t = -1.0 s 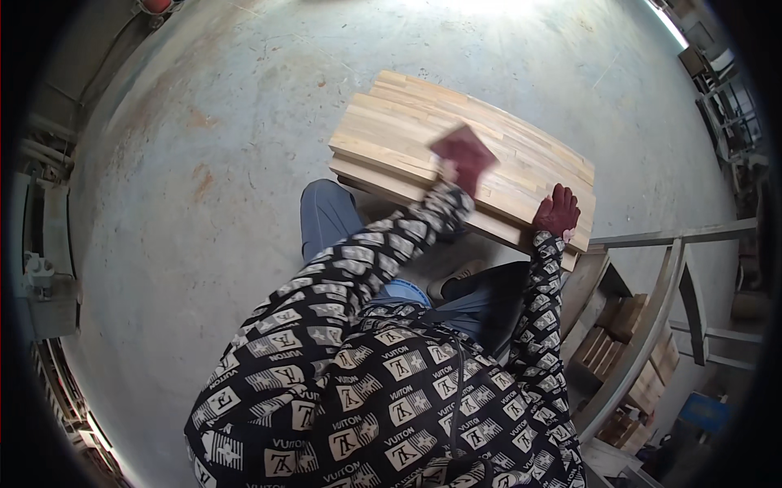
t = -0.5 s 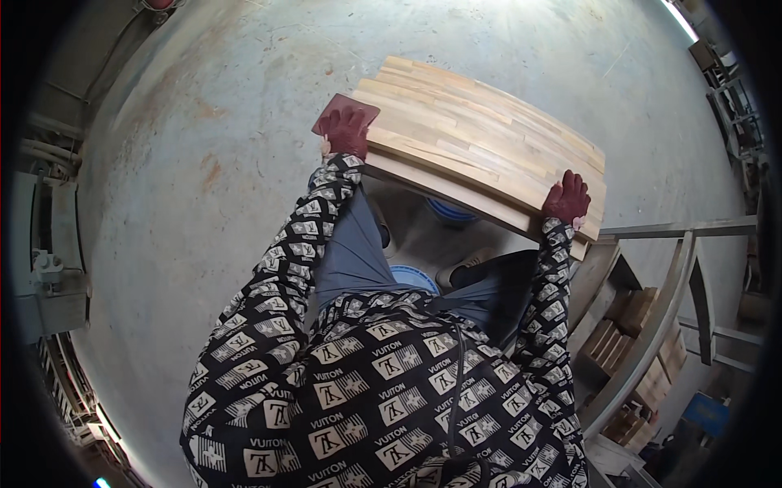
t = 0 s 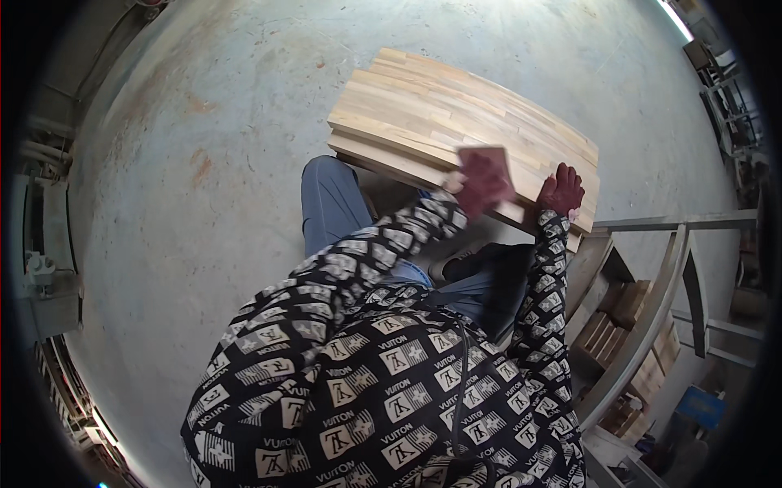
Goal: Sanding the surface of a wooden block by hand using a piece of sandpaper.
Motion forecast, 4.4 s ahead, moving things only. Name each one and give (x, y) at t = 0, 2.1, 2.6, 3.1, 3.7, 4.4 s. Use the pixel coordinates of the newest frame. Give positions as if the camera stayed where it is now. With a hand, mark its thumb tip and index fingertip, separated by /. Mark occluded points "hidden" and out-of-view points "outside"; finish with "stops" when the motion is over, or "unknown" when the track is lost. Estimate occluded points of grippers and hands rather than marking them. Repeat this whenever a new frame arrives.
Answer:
dark red sandpaper sheet: (485, 172) (556, 188) (508, 166) (409, 135) (500, 157) (538, 175)
left hand: (483, 190)/(492, 175) (380, 118)/(355, 89) (390, 114)/(367, 84) (366, 119)/(336, 91) (391, 116)/(364, 86) (387, 110)/(368, 85)
right hand: (547, 170)/(556, 157) (528, 183)/(533, 181) (487, 174)/(492, 164) (378, 151)/(387, 127) (472, 160)/(489, 149) (505, 177)/(519, 170)

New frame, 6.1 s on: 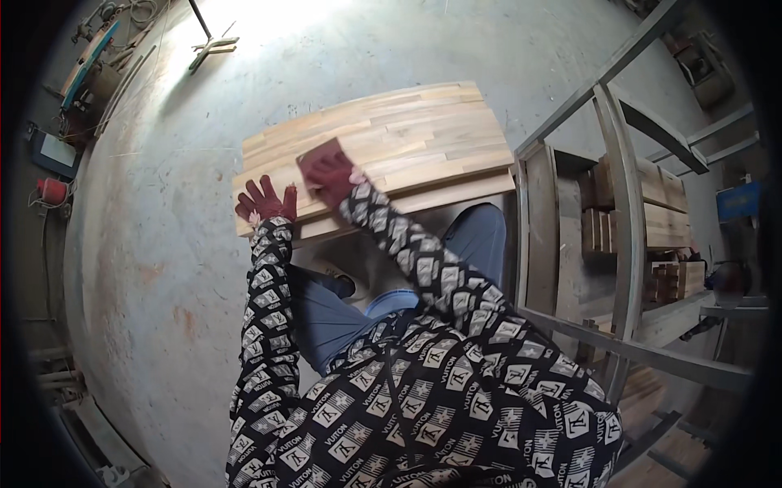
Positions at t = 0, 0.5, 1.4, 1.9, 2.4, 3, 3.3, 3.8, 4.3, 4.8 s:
dark red sandpaper sheet: (324, 165) (415, 131) (335, 188) (485, 148) (451, 151) (366, 172) (488, 146) (458, 146) (320, 199) (466, 146)
right hand: (317, 194)/(309, 176) (403, 157)/(403, 137) (337, 211)/(332, 191) (452, 166)/(456, 147) (436, 171)/(434, 153) (360, 206)/(350, 185) (460, 155)/(466, 142) (440, 174)/(442, 148) (336, 218)/(328, 198) (436, 163)/(441, 143)

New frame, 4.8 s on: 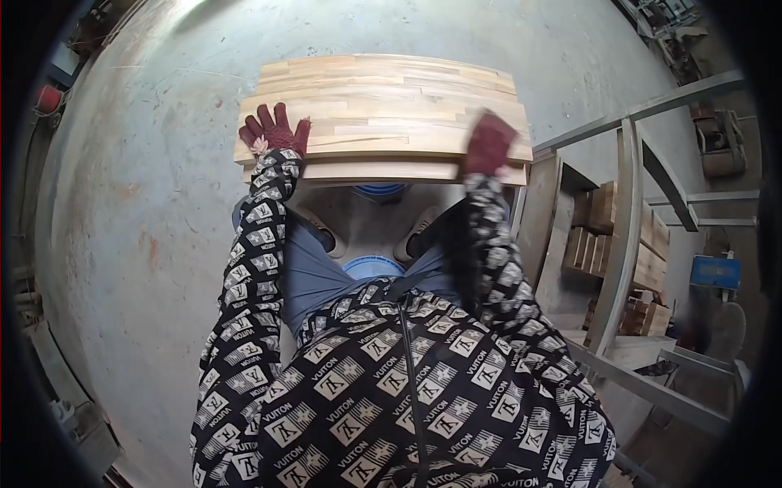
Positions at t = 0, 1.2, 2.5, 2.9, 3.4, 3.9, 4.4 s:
dark red sandpaper sheet: (492, 133) (495, 103) (436, 121) (483, 131) (513, 137) (353, 140) (435, 119)
right hand: (459, 141)/(469, 123) (486, 112)/(488, 99) (392, 159)/(393, 136) (458, 142)/(467, 129) (484, 143)/(487, 130) (350, 171)/(343, 150) (403, 132)/(412, 114)

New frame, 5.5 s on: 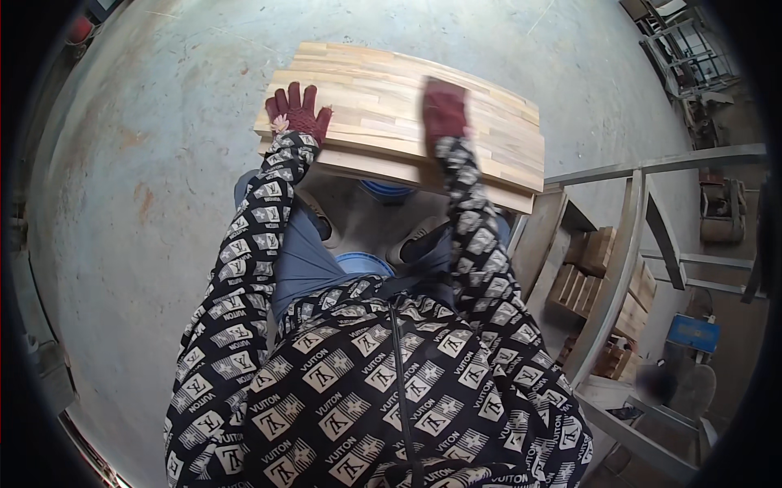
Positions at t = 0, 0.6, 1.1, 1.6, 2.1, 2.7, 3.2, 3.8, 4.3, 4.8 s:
dark red sandpaper sheet: (445, 100) (370, 122) (475, 141) (534, 168) (425, 135) (374, 135) (528, 167) (517, 154) (375, 135) (509, 149)
right hand: (449, 116)/(449, 105) (367, 147)/(365, 126) (454, 156)/(467, 140) (515, 171)/(522, 158) (416, 156)/(417, 135) (369, 162)/(369, 136) (512, 163)/(520, 154) (498, 161)/(507, 148) (363, 165)/(360, 142) (492, 152)/(504, 137)

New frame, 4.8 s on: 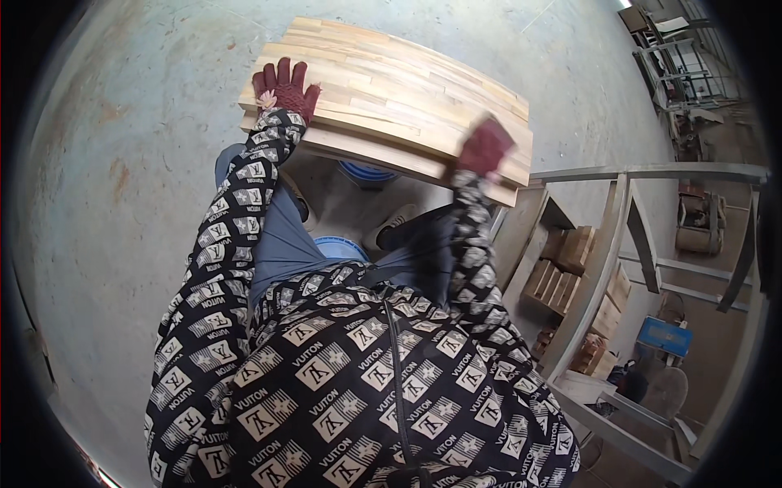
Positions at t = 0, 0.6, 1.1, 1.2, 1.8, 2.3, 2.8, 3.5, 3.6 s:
dark red sandpaper sheet: (489, 139) (506, 148) (458, 128) (489, 140) (430, 120) (393, 107) (393, 117) (301, 90) (267, 82)
left hand: (312, 89)/(302, 64) (310, 88)/(300, 64) (336, 134)/(331, 125) (345, 211)/(352, 192) (642, 290)/outside (475, 231)/(504, 146) (397, 163)/(412, 110) (317, 101)/(321, 97) (299, 91)/(303, 84)
right hand: (471, 141)/(484, 127) (480, 150)/(488, 138) (399, 138)/(403, 120) (467, 149)/(477, 136) (419, 145)/(424, 126) (369, 146)/(376, 127) (427, 134)/(424, 118) (471, 129)/(477, 118) (475, 133)/(481, 123)

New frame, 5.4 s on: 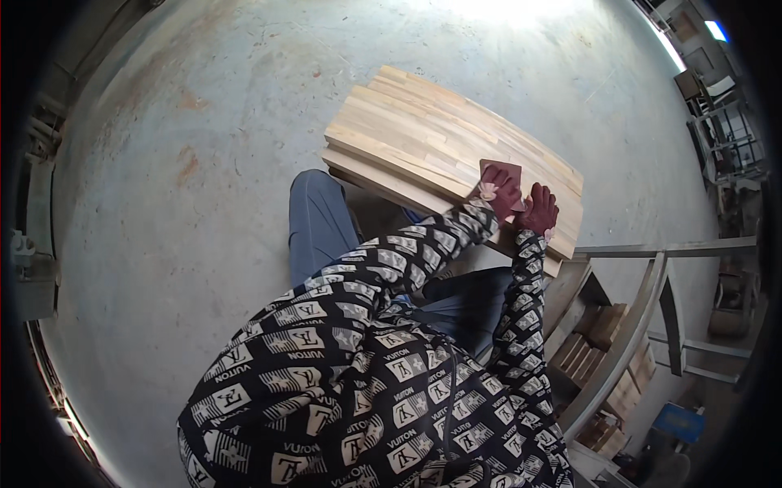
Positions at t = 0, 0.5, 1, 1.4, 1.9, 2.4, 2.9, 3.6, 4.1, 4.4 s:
dark red sandpaper sheet: (500, 183) (344, 107) (355, 132) (449, 168) (302, 115) (418, 126) (488, 169) (460, 176) (305, 129) (441, 175)
left hand: (494, 186)/(498, 173) (388, 129)/(380, 121) (363, 138)/(366, 123) (460, 183)/(460, 168) (356, 117)/(354, 107) (432, 136)/(428, 123) (493, 170)/(491, 161) (474, 191)/(477, 178) (323, 135)/(319, 121) (442, 187)/(440, 172)
right hand: (515, 187)/(524, 172) (514, 179)/(522, 164) (512, 177)/(519, 161) (515, 179)/(523, 163) (518, 184)/(526, 168) (515, 182)/(523, 166) (513, 180)/(520, 166) (512, 179)/(518, 170) outside/(509, 483) outside

